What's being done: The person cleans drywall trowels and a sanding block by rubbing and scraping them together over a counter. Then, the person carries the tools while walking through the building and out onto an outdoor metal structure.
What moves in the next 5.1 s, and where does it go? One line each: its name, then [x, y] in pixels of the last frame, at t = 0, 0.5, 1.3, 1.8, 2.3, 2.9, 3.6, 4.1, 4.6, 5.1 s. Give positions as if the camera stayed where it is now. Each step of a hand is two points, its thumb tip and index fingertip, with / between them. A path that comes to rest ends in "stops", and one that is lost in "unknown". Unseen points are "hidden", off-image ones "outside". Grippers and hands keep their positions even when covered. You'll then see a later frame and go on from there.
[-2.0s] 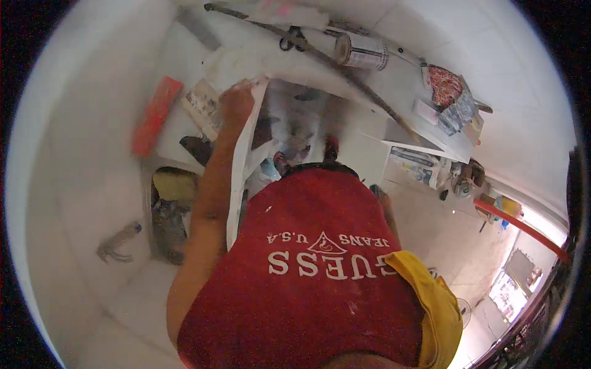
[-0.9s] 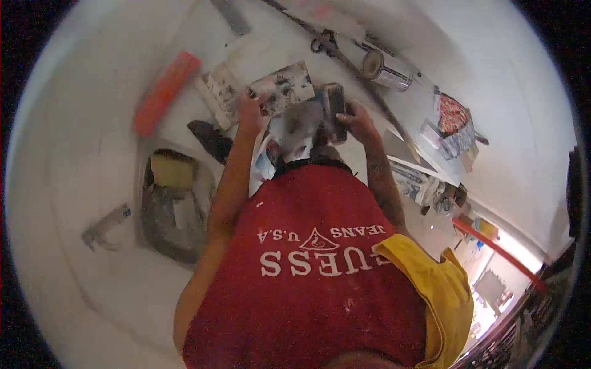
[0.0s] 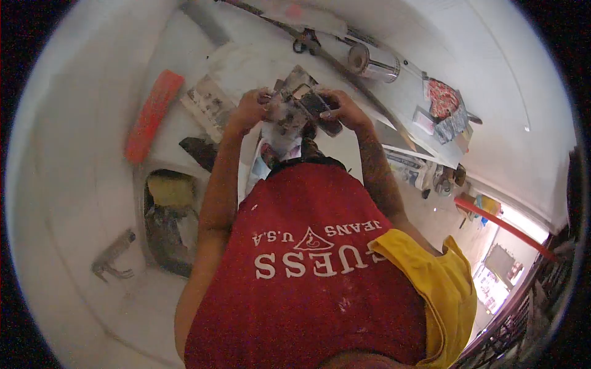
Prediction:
small stained metal scraper blade: [290, 97] [254, 86] [247, 91] [244, 92] [250, 89] [247, 81] [253, 68] [256, 69] [252, 62] [253, 69]
black sanding block: [318, 110] [320, 89] [263, 82] [252, 67] [254, 99] [279, 68] [260, 60] [265, 36] [258, 74] [254, 50]
left hand: [277, 102]/[274, 97] [264, 117]/[257, 112] [265, 104]/[247, 87] [258, 107]/[242, 89] [249, 104]/[239, 88] [261, 93]/[239, 81] [256, 101]/[253, 86] [261, 99]/[256, 87] [253, 95]/[251, 82] [257, 97]/[256, 83]
right hand: [320, 120]/[310, 98] [325, 79]/[321, 76] [263, 95]/[258, 73] [251, 77]/[247, 57] [254, 107]/[246, 87] [273, 77]/[281, 57] [258, 70]/[254, 57] [263, 59]/[262, 40] [256, 75]/[250, 58] [257, 59]/[248, 43]

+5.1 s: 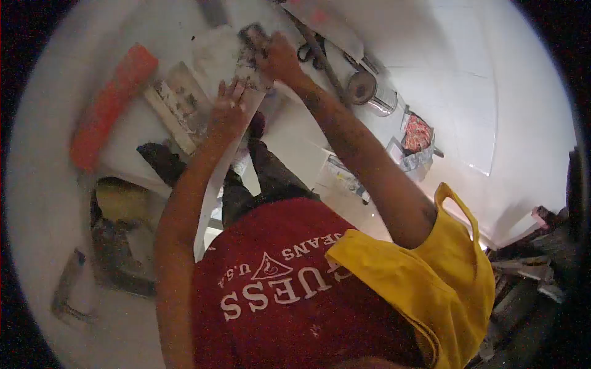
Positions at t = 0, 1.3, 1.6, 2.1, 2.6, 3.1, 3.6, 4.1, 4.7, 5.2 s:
small stained metal scraper blade: [251, 70] [257, 74] [260, 73] [260, 67] [265, 71] [247, 64] [259, 68] [253, 68] [248, 78] [262, 84]
black sanding block: [257, 44] [269, 36] [267, 37] [254, 81] [309, 106] [337, 131] [328, 98] [272, 85] [238, 49] [217, 38]
left hand: [248, 106]/[251, 88] [248, 109]/[254, 91] [250, 110]/[255, 96] [244, 113]/[250, 95] [264, 97]/[258, 82] [251, 61]/[245, 46] [259, 110]/[265, 87] [259, 101]/[257, 88] stops
right hand: [257, 56]/[253, 34] [263, 63]/[254, 39] [263, 57]/[261, 32] [254, 89]/[245, 69] [301, 116]/[312, 89] [331, 142]/[341, 117] [321, 114]/[328, 90] [269, 100]/[263, 74] [246, 66]/[233, 48] [224, 59]/[213, 39]

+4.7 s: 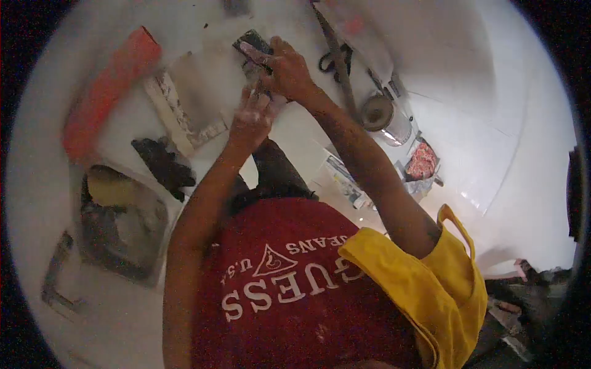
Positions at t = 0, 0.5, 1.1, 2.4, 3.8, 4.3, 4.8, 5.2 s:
small stained metal scraper blade: [261, 78] [275, 88] [211, 79] [273, 16] stops
wide scraper with wooden grip: [187, 106] [187, 106] [187, 106] [215, 113] [216, 116] [225, 111] stops
black sanding block: [256, 50] [233, 33] [304, 71] [226, 95] [222, 97] [237, 146] [237, 107] [244, 113]
left hand: [271, 109]/[272, 99] [269, 112]/[270, 98] [195, 114]/[181, 110] [206, 97]/[190, 83] [198, 103]/[183, 85] [199, 92]/[182, 82] [199, 99]/[190, 83] [202, 98]/[194, 81]
right hand: [262, 71]/[249, 48] [238, 59]/[228, 33] [301, 80]/[326, 54] [222, 116]/[218, 84] [221, 117]/[214, 94] [232, 140]/[221, 118] [241, 122]/[234, 95] [241, 127]/[236, 102]

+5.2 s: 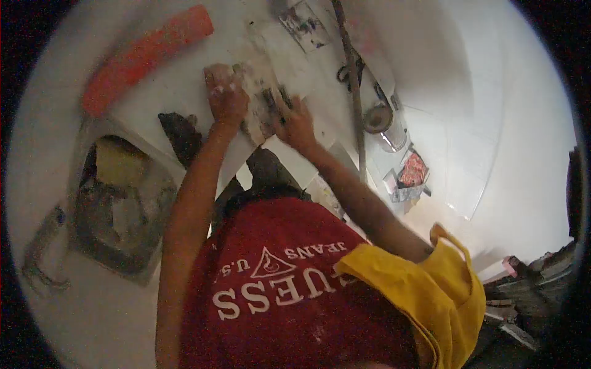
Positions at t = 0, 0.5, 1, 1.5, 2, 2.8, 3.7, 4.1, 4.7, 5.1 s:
wide scraper with wooden grip: [256, 100] [256, 100] [260, 107] [263, 106] [260, 96] [259, 104] [250, 105] [254, 99] [247, 103] [243, 89]
black sanding block: [279, 103] [263, 73] [247, 48] [245, 38] [332, 174] [335, 165] [263, 67] [266, 73] [250, 76] [251, 91]
left hand: [240, 86]/[237, 68] [237, 85]/[239, 68] [242, 83]/[237, 67] [245, 83]/[241, 68] [238, 77]/[229, 65] [272, 142]/[274, 131] [237, 78]/[229, 62] [240, 83]/[233, 63] [233, 76]/[227, 59] [232, 79]/[224, 61]
right hand: [273, 116]/[275, 92] [255, 86]/[257, 61] [243, 67]/[244, 43] [244, 53]/[251, 39] [329, 171]/[342, 159] [333, 163]/[342, 151] [251, 78]/[258, 54] [256, 89]/[263, 60] [242, 83]/[246, 56] [245, 108]/[246, 79]

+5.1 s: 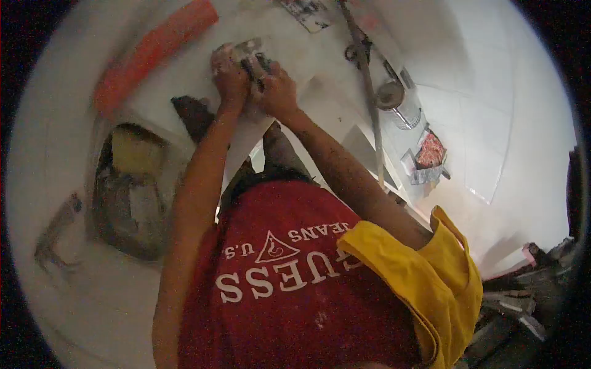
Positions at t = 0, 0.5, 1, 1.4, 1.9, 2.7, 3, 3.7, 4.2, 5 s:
wide scraper with wooden grip: [251, 69] [256, 85] [254, 80] [254, 89] [257, 79] [254, 79] [260, 90] [261, 82] [265, 86] [257, 84]
black sanding block: [258, 69] [262, 101] [256, 72] [254, 59] [264, 93] [259, 71] [254, 50] [278, 108] [267, 53] [280, 79]
left hand: [239, 60]/[229, 44] [247, 102]/[229, 57] [244, 100]/[232, 57] [246, 96]/[231, 54] [245, 95]/[232, 54] [250, 94]/[234, 50] [250, 94]/[238, 51] [244, 95]/[232, 53] [250, 98]/[242, 53] [249, 105]/[240, 68]
right hand: [253, 86]/[252, 58] [257, 109]/[252, 84] [252, 91]/[250, 67] [247, 77]/[246, 55] [258, 105]/[258, 80] [253, 90]/[252, 63] [249, 69]/[249, 47] [266, 106]/[266, 79] [262, 63]/[262, 43] [269, 89]/[269, 62]

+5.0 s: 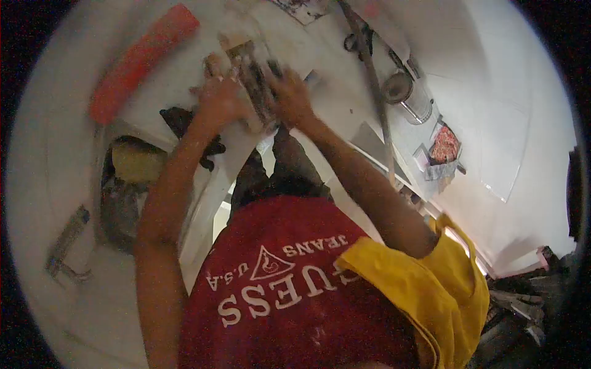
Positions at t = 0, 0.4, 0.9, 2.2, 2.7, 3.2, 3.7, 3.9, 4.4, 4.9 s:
wide scraper with wooden grip: [251, 85] [252, 85] [254, 81] [253, 85] [246, 88] [252, 98] [246, 87] [241, 93] [252, 92] [248, 87]
black sanding block: [273, 78] [274, 82] [357, 81] [329, 89] [266, 80] [237, 46] [249, 89] [245, 74] [231, 39] [246, 54]
left hand: [245, 107]/[233, 70] [241, 108]/[229, 82] [283, 100]/[267, 66] [241, 54]/[236, 42] [231, 103]/[218, 67] [235, 98]/[220, 60] [234, 100]/[219, 58] [235, 100]/[221, 59] [239, 90]/[224, 57] [241, 98]/[223, 56]
right hand: [263, 90]/[259, 62] [268, 96]/[264, 70] [359, 78]/[351, 68] [330, 86]/[334, 74] [261, 96]/[261, 72] [235, 67]/[227, 49] [245, 103]/[238, 80] [241, 89]/[239, 68] [237, 69]/[234, 47] [239, 67]/[237, 44]

